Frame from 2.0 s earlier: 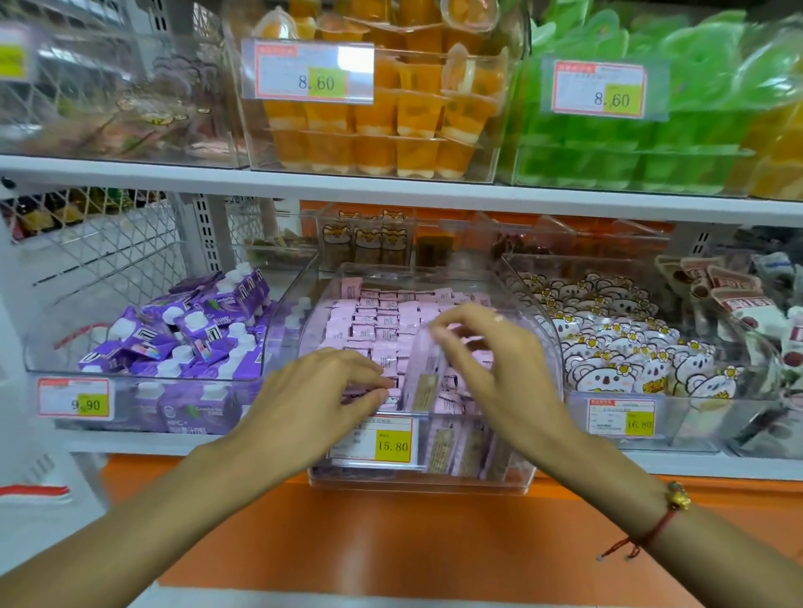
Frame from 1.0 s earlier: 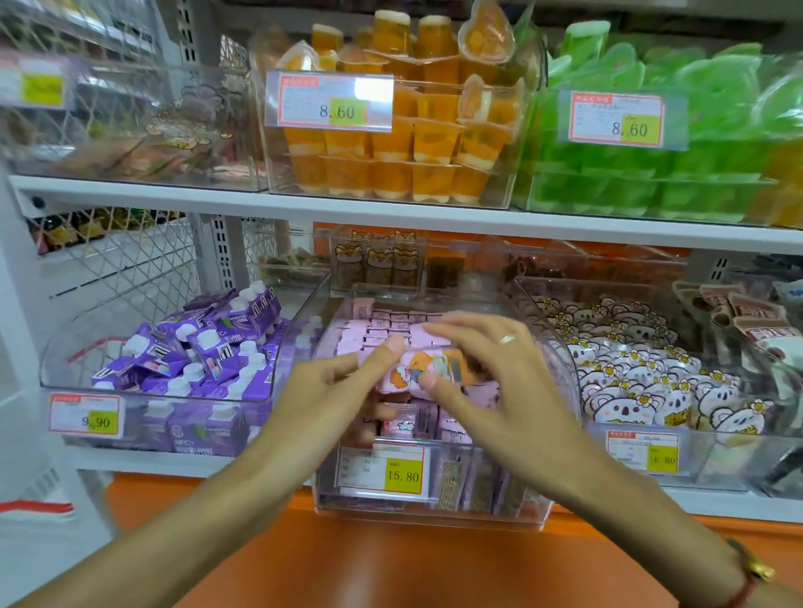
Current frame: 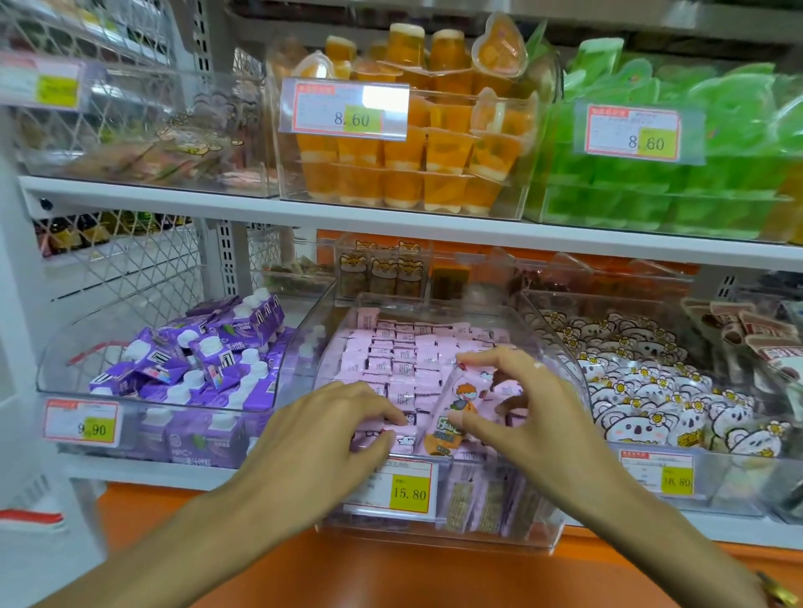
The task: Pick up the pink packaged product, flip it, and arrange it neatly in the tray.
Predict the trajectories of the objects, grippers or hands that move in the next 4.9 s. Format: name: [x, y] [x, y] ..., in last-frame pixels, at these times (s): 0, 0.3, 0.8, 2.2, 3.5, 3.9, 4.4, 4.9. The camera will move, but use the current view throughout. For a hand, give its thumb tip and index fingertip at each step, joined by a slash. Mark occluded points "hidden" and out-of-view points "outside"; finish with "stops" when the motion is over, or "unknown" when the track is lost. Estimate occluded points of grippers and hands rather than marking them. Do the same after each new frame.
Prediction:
pink snack packet: [455, 409] [435, 428] [436, 446] hidden hidden hidden hidden hidden
pink snack packet: hidden hidden hidden [466, 333] [463, 366] [420, 431] hidden hidden
left hand: [401, 425]/[415, 411] [403, 430]/[415, 419] [411, 426]/[444, 411] [413, 424]/[422, 379] [421, 431]/[421, 397] [421, 432]/[418, 401] [430, 437]/[451, 389] [412, 434]/[432, 405]
right hand: [447, 413]/[451, 360] [430, 425]/[423, 393] [455, 399]/[443, 405] [520, 289]/[509, 296] [465, 353]/[487, 320] [425, 402]/[421, 400] [462, 434]/[451, 397] [427, 437]/[422, 417]

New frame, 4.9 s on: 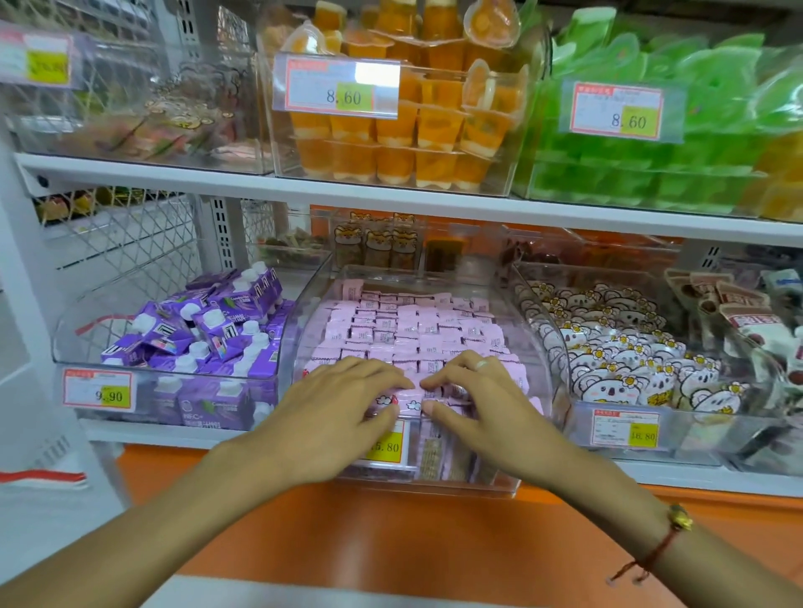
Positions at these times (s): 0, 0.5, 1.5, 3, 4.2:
pink snack packet: [433, 449] [433, 449] [425, 338] [460, 370] [432, 442]
left hand: [404, 397]/[423, 372] [414, 392]/[422, 380] [434, 370]/[426, 325] [405, 393]/[406, 387] [415, 407]/[439, 387]
right hand: [418, 399]/[414, 382] [427, 391]/[428, 392] [482, 310]/[461, 317] [456, 358]/[471, 319] [420, 390]/[426, 376]

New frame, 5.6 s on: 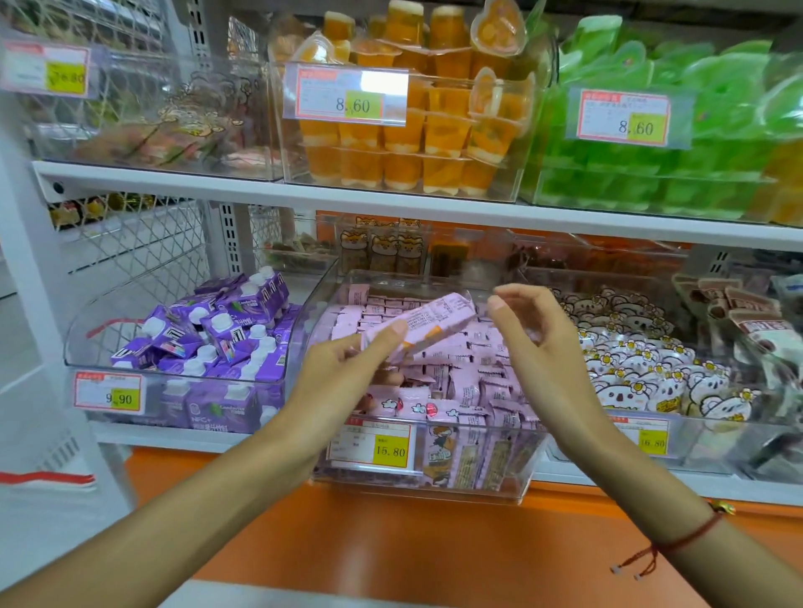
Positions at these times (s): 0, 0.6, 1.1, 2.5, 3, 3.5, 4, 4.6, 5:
pink snack packet: [420, 326] [489, 311] [461, 351] hidden hidden hidden hidden hidden hidden
pink snack packet: [468, 451] [468, 451] [468, 451] [478, 401] [475, 352] [464, 363] [439, 346] [461, 385] [477, 442]
left hand: [404, 325]/[408, 347] [412, 361]/[424, 349] [415, 388]/[426, 369] [438, 411]/[457, 399] [470, 403]/[473, 334] [423, 319]/[431, 347] [431, 338]/[434, 333] [449, 382]/[448, 359] [484, 390]/[484, 371]
right hand: [491, 299]/[488, 292] [480, 311]/[466, 309] [456, 350]/[461, 305] [480, 358]/[480, 365] [530, 320]/[510, 327] [476, 343]/[460, 323] [480, 378]/[489, 366] [496, 410]/[498, 399] [498, 414]/[491, 398]

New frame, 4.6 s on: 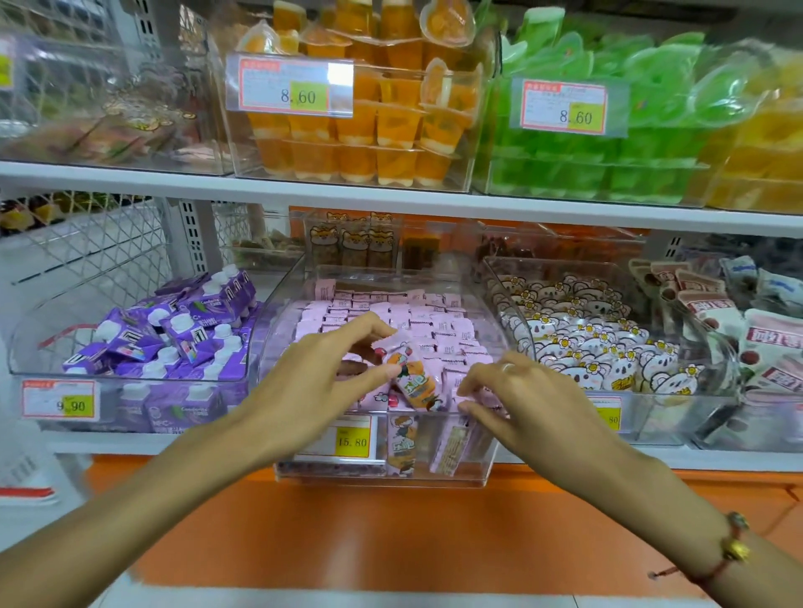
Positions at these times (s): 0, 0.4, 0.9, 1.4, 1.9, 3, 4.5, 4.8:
pink snack packet: [409, 371] [439, 425] [432, 439] stops
pink snack packet: [450, 443] [450, 443] [458, 426] [484, 326] [418, 332] [481, 343] hidden hidden
left hand: [403, 370]/[402, 348] [443, 377]/[444, 359] [438, 403]/[447, 374] [454, 396]/[434, 310] [387, 313]/[396, 327] [422, 417]/[433, 391] [459, 432]/[474, 389] [461, 426]/[477, 393]
right hand: [453, 396]/[456, 385] [456, 399]/[450, 384] [455, 373]/[457, 380] [547, 279]/[529, 291] [476, 304]/[461, 296] [486, 339]/[496, 299] [498, 399]/[502, 392] [504, 360]/[510, 363]

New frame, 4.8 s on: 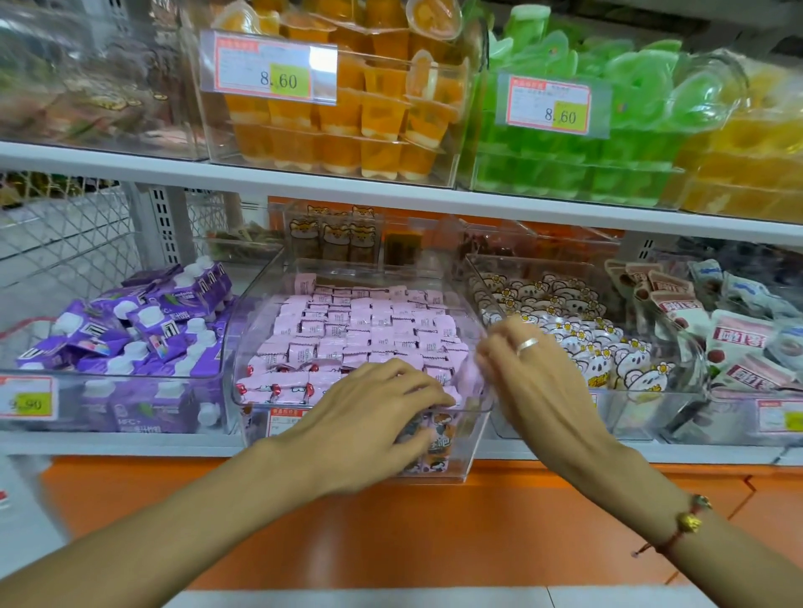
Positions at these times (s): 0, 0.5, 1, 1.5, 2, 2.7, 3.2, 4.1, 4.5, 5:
pink snack packet: [470, 374] [475, 337] [427, 344] [520, 298] [509, 332] [472, 410] [471, 410] [467, 433] stops
left hand: [442, 423]/[459, 390] [420, 379]/[404, 292] [409, 341]/[410, 325] [443, 337]/[451, 325] [459, 396]/[459, 380] [451, 390]/[450, 383] [453, 394]/[455, 368] [446, 389]/[464, 377] [409, 389]/[426, 355] [429, 411]/[447, 388]
right hand: [486, 357]/[492, 360] [534, 297]/[516, 311] [498, 294]/[475, 284] [514, 289]/[532, 274] [502, 322]/[520, 301] [465, 390]/[479, 382] [457, 386]/[450, 344] [480, 405]/[462, 395] [456, 335]/[443, 330] [427, 366]/[428, 356]

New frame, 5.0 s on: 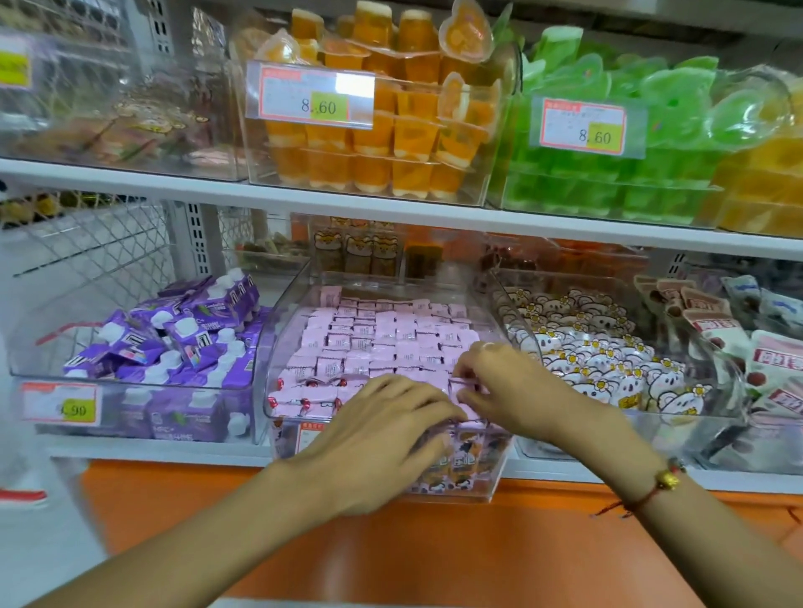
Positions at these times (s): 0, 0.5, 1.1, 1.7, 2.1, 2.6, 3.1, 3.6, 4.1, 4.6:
pink snack packet: hidden [486, 344] [443, 342] [512, 320] [481, 345] [462, 393] hidden hidden hidden hidden
pink snack packet: hidden hidden hidden hidden hidden hidden hidden [439, 381] [473, 296] [426, 325]
left hand: [458, 430]/[475, 407] [449, 410]/[471, 385] [412, 341]/[422, 358] [414, 380]/[439, 351] [432, 409]/[446, 380] [428, 406]/[442, 382] [426, 425]/[441, 394] [418, 413]/[434, 390] [422, 377]/[417, 325] [411, 339]/[421, 330]
right hand: [453, 383]/[454, 373] [504, 309]/[495, 297] [499, 310]/[494, 284] [507, 309]/[535, 283] [472, 339]/[491, 308] [459, 383]/[458, 373] [428, 373]/[432, 373] [437, 364]/[441, 370] [524, 266]/[520, 270] [472, 298]/[471, 268]

